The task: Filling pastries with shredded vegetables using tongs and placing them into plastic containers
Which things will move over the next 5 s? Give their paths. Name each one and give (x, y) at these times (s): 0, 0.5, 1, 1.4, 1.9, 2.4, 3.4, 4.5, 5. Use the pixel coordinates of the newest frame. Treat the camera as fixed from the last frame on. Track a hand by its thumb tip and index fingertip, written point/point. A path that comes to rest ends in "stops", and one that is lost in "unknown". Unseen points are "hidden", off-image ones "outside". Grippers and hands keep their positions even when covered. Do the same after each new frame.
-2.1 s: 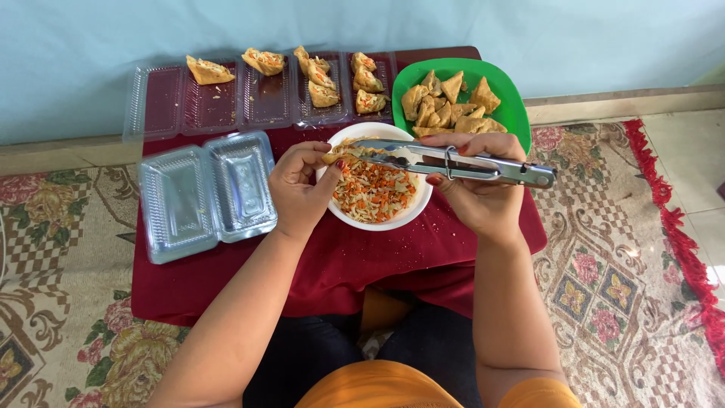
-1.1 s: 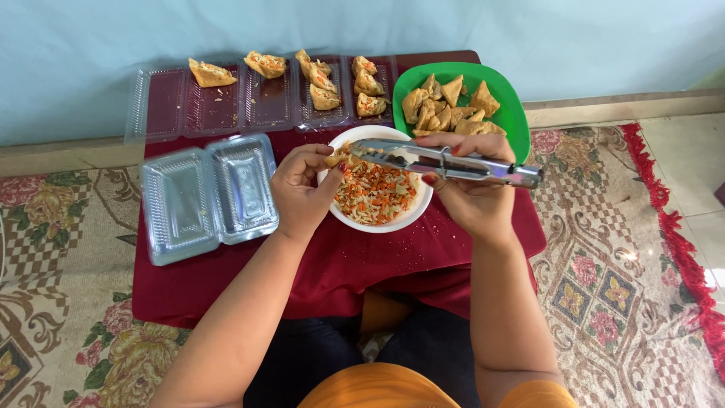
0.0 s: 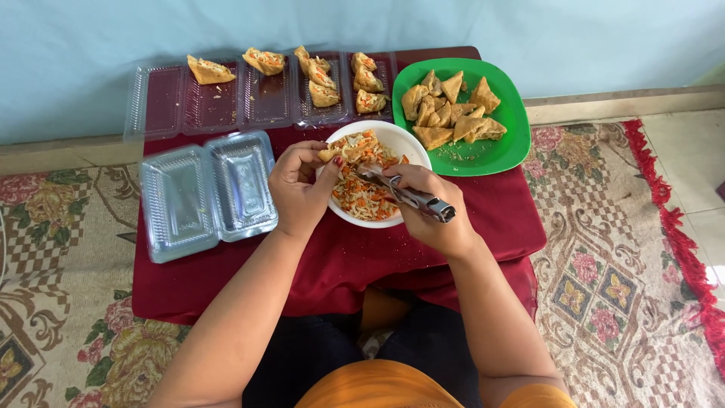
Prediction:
metal tongs: (408, 195) (468, 168) (456, 151) (448, 162) (451, 163) (453, 166) (433, 194) (436, 175) (446, 167)
right hand: (394, 189)/(402, 187) (443, 172)/(493, 161) (434, 159)/(479, 138) (427, 166)/(472, 151) (432, 167)/(473, 152) (433, 171)/(475, 156) (411, 201)/(437, 184) (413, 178)/(431, 163) (429, 170)/(459, 159)

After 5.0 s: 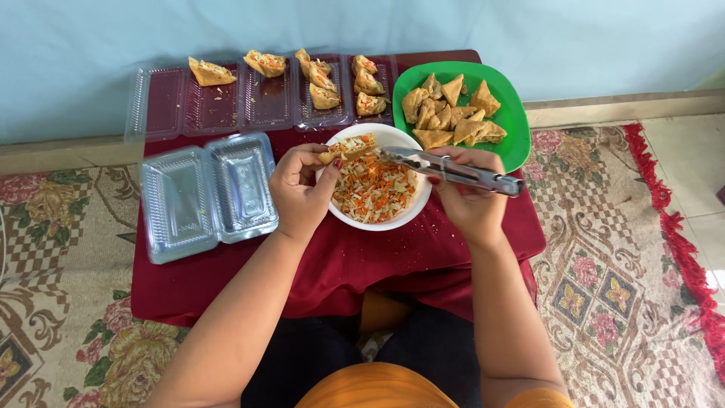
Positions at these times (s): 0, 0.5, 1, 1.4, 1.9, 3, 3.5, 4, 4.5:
metal tongs: (446, 170) (458, 166) (433, 177) (467, 172) (440, 170) (419, 182) (456, 159) (422, 171) (438, 154)
right hand: (429, 173)/(459, 162) (435, 177)/(482, 160) (409, 188)/(450, 170) (440, 182)/(487, 171) (410, 180)/(453, 166) (391, 188)/(424, 180) (432, 170)/(472, 154) (387, 180)/(422, 177) (410, 169)/(444, 152)

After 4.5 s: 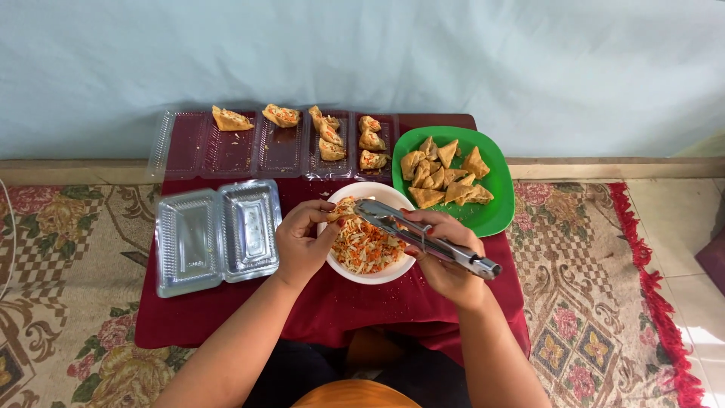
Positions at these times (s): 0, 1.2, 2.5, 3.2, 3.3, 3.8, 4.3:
metal tongs: (424, 238) (460, 247) (462, 247) (460, 243) (461, 240) (455, 265) (465, 258)
triangular fried pastry: (346, 209) (280, 133) stops
left hand: (339, 219)/(327, 220) (264, 140)/(259, 135) (263, 139)/(268, 123) (228, 128)/(243, 111) (198, 124)/(210, 103) (218, 129)/(216, 108) (361, 162)/(367, 156)
right hand: (399, 247)/(429, 237) (449, 256)/(475, 240) (453, 258)/(476, 240) (451, 254)/(478, 237) (450, 252)/(478, 236) (440, 282)/(469, 266) (456, 268)/(481, 255)

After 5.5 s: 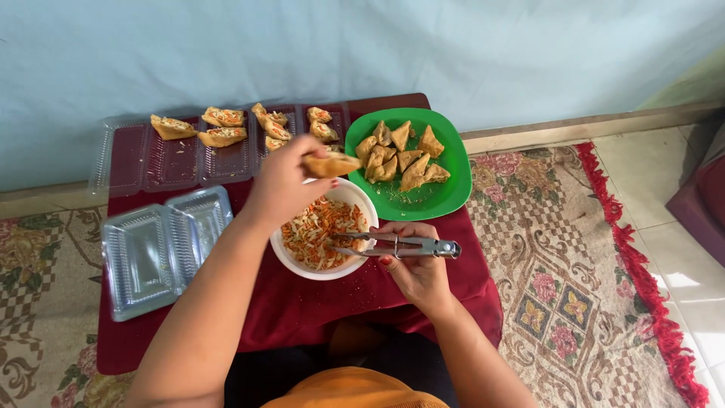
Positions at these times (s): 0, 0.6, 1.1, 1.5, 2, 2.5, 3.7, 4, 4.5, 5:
metal tongs: (397, 245) (372, 252) (387, 242) (351, 255) (374, 215) (367, 218) (395, 217) (385, 230) (397, 240) (384, 240)
triangular fried pastry: (332, 165) (278, 200) (279, 198) (279, 197) (280, 197) (280, 197) (280, 193) (285, 197) (291, 197) (295, 198)
left hand: (328, 180)/(325, 160) (271, 216)/(266, 211) (271, 210)/(270, 200) (274, 208)/(272, 203) (272, 209)/(270, 203) (270, 207)/(270, 201) (271, 208)/(267, 190) (272, 208)/(271, 192) (286, 213)/(272, 193) (289, 213)/(277, 196)
right hand: (384, 253)/(404, 235) (348, 263)/(370, 242) (364, 253)/(389, 229) (330, 261)/(335, 246) (347, 220)/(372, 204) (354, 223)/(373, 202) (363, 222)/(388, 204) (349, 238)/(371, 217) (366, 246)/(386, 228) (355, 249)/(373, 233)

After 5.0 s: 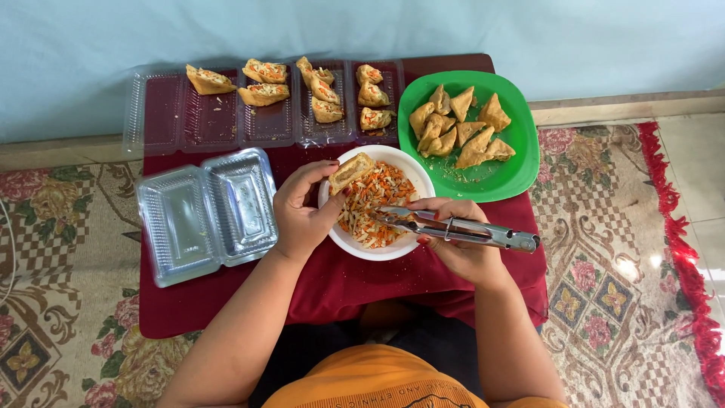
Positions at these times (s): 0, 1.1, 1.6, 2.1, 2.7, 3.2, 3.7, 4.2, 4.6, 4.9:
metal tongs: (455, 228) (455, 207) (479, 211) (473, 249) (467, 252) (482, 227) (467, 209) (460, 254) (456, 263) (448, 270)
right hand: (420, 235)/(442, 219) (417, 209)/(451, 191) (440, 217)/(473, 195) (423, 252)/(443, 238) (424, 249)/(441, 244) (436, 228)/(473, 219) (418, 214)/(451, 198) (416, 260)/(434, 242) (412, 267)/(433, 251) (403, 274)/(423, 259)

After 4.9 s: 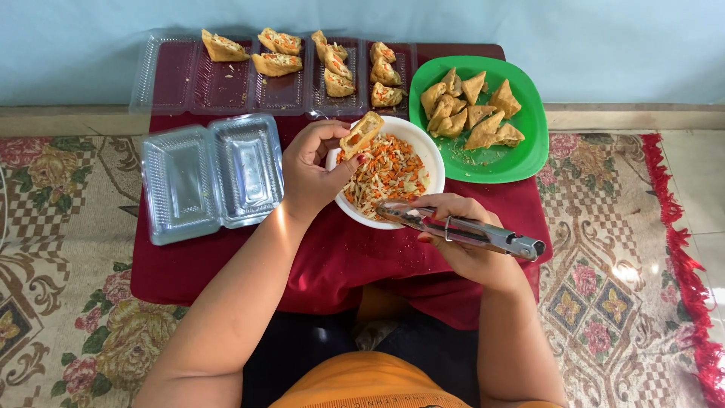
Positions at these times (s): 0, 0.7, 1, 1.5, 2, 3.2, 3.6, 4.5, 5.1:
metal tongs: (458, 228) (506, 166) (496, 104) (492, 82) (468, 93) (468, 95) (465, 99) (488, 104) (474, 114)
left hand: (362, 156)/(343, 138) (364, 155)/(345, 135) (362, 152)/(344, 133) (362, 151)/(338, 136) (363, 158)/(342, 149) (371, 164)/(357, 142) (359, 158)/(344, 135) (364, 165)/(352, 116) (366, 163)/(352, 117)
right hand: (410, 232)/(433, 216) (451, 173)/(483, 154) (435, 117)/(465, 91) (460, 105)/(484, 75) (435, 113)/(456, 84) (437, 114)/(455, 86) (432, 119)/(447, 93) (449, 126)/(470, 100) (439, 138)/(459, 109)

